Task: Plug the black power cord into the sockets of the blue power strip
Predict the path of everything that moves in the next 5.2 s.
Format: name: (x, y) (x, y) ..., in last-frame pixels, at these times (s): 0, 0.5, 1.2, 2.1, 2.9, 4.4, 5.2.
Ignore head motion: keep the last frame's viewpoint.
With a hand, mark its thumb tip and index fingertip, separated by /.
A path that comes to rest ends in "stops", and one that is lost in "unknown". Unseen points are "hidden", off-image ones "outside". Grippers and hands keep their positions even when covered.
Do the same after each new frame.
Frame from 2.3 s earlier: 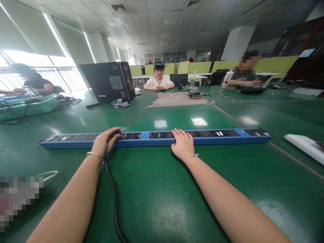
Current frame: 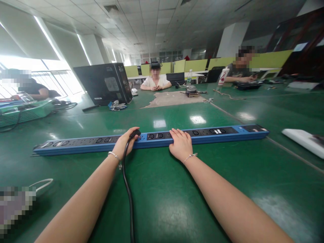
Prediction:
black power cord with plug: (134, 134) (139, 136) (141, 138) (166, 132) (169, 135) (202, 125) (209, 132)
left hand: (137, 136)/(138, 129) (142, 136)/(144, 131) (144, 138)/(146, 133) (170, 133)/(170, 127) (170, 134)/(171, 128) (163, 142)/(159, 132) (163, 142)/(159, 132)
right hand: (173, 143)/(169, 132) (173, 143)/(169, 131) (178, 140)/(175, 130) (177, 139)/(175, 130) (177, 140)/(175, 130) (198, 125)/(197, 120) (204, 132)/(201, 127)

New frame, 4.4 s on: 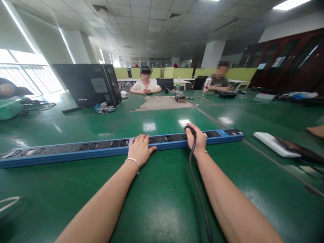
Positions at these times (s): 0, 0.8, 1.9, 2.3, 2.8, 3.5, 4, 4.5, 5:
black power cord with plug: (191, 130) (197, 135) (214, 134) (220, 133) (230, 129) (227, 132) (227, 132) (222, 129) (221, 133)
right hand: (188, 129)/(186, 124) (193, 136)/(190, 131) unknown

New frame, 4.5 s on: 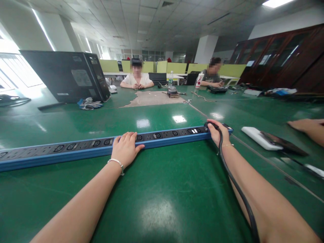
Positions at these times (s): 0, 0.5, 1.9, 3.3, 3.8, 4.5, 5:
black power cord with plug: (212, 125) (211, 129) (187, 132) (151, 134) (149, 134) (149, 140) (151, 141)
left hand: (143, 144)/(138, 134) (143, 144)/(138, 134) (143, 144)/(138, 134) (143, 144)/(138, 134) (143, 145)/(138, 134) (143, 144)/(138, 132) (148, 142)/(152, 132)
right hand: (209, 124)/(207, 121) (207, 129)/(205, 125) (183, 131)/(181, 127) (147, 132)/(146, 128) (146, 133)/(145, 128) (147, 140)/(146, 130) (151, 145)/(151, 131)

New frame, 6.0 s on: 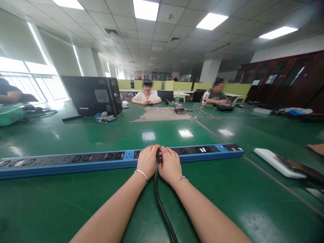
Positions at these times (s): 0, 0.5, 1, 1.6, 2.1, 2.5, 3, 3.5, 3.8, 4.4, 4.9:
black power cord with plug: (158, 155) (113, 141) (125, 150) (128, 155) (99, 144) (91, 153) (92, 154) (94, 157) (93, 157) (126, 151) (126, 156)
left hand: (159, 151)/(160, 145) (119, 144)/(117, 137) (130, 152)/(130, 146) (131, 155)/(132, 150) (106, 145)/(103, 140) (97, 153)/(97, 146) (99, 154)/(98, 148) (100, 157)/(99, 151) (99, 157)/(98, 150) (131, 152)/(130, 146) (132, 155)/(134, 148)

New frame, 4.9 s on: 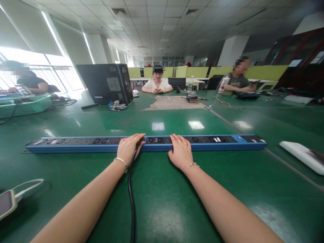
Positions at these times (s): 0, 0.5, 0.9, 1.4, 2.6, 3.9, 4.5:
black power cord with plug: (139, 142) (139, 143) (138, 142) (151, 134) (169, 138) (169, 142) (170, 141)
left hand: (144, 142)/(145, 135) (138, 146)/(140, 132) (137, 145)/(138, 136) (144, 146)/(140, 136) (146, 148)/(139, 136) (146, 148)/(140, 136) unknown
right hand: (173, 149)/(171, 136) (138, 148)/(138, 138) (139, 141)/(136, 136) (149, 134)/(149, 128) (167, 136)/(165, 132) stops

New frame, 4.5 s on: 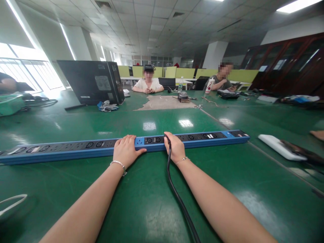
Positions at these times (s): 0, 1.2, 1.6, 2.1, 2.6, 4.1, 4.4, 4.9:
black power cord with plug: (168, 140) (203, 136) (205, 136) (230, 133) (227, 131) hidden (233, 133) (241, 126)
right hand: (166, 138)/(163, 133) (200, 135)/(197, 131) (203, 133)/(201, 129) (228, 131)/(225, 128) (224, 131)/(222, 128) unknown

